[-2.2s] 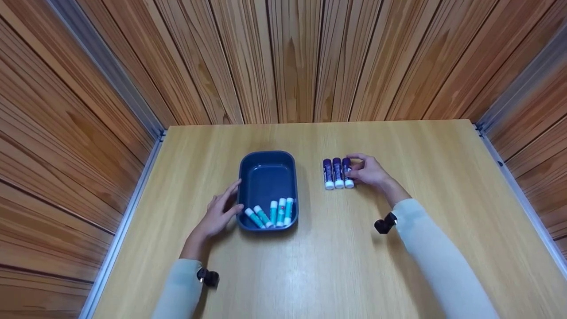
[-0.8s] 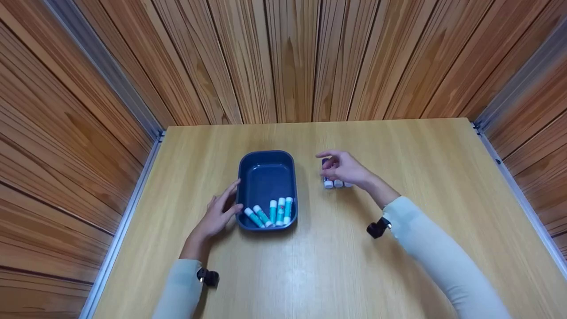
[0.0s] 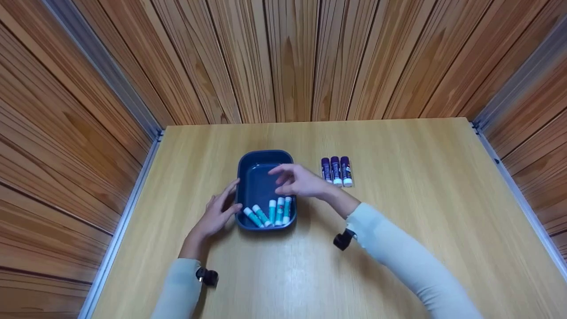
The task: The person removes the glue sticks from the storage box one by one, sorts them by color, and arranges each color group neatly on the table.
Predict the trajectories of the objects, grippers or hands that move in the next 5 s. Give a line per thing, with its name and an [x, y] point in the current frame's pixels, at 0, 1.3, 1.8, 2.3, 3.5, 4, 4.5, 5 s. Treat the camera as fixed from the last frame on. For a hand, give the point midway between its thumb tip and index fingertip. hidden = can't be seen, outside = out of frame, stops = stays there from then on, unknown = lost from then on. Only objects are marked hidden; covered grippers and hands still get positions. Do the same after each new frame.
green glue stick with white ends: [261, 215] [259, 216] [260, 220] [260, 215] [300, 196] [323, 198] [332, 200] [335, 206]
right hand: [277, 183] [256, 211] [258, 219] [258, 214] [296, 193] [321, 193] [332, 196] [334, 200]

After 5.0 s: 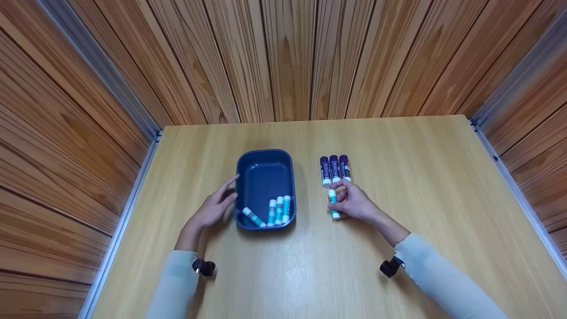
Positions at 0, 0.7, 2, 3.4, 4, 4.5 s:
right hand: [333, 198] [333, 197] [276, 193] [250, 211] [253, 219] [257, 224]

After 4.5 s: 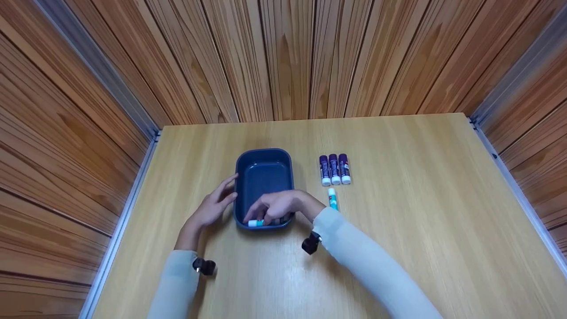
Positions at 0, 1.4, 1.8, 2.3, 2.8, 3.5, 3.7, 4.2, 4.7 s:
green glue stick with white ends: [263, 222] [287, 202] [306, 194] [326, 193] [339, 193] [342, 193] [341, 197] stops
right hand: [257, 224] [279, 201] [299, 192] [321, 188] [334, 189] [343, 188] [342, 191] stops

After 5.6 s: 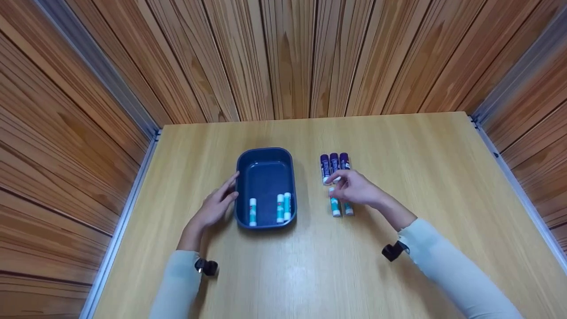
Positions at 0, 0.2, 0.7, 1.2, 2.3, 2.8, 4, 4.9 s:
green glue stick with white ends: [287, 206] [287, 206] [287, 206] [287, 206] [269, 210] [265, 207] stops
green glue stick with white ends: [280, 208] [280, 208] [280, 208] [280, 208] [260, 209] [257, 209] stops
right hand: [331, 190] [321, 189] [293, 191] [271, 196] [262, 193] [264, 194] [260, 210] [258, 206]

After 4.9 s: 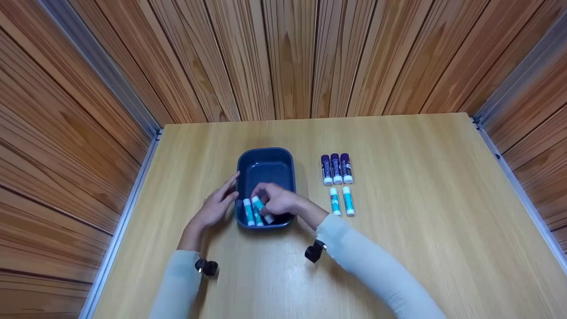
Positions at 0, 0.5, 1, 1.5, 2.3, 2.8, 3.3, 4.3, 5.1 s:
green glue stick with white ends: [262, 209] [267, 203] [286, 196] [310, 191] [349, 194] [357, 200] [354, 201] stops
right hand: [259, 206] [263, 198] [282, 191] [306, 186] [346, 188] [355, 193] [351, 194] [349, 192] [330, 186]

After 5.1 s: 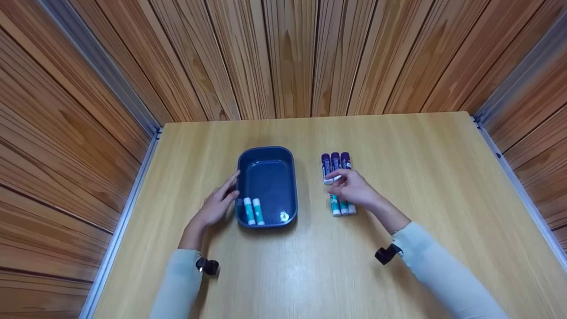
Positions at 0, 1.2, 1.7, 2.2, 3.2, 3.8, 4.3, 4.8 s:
green glue stick with white ends: [258, 212] [258, 212] [258, 212] [258, 212] [261, 212] [264, 206] [277, 201] [301, 194]
right hand: [331, 185] [264, 195] [258, 201] [256, 208] [257, 210] [259, 202] [272, 196] [296, 190]

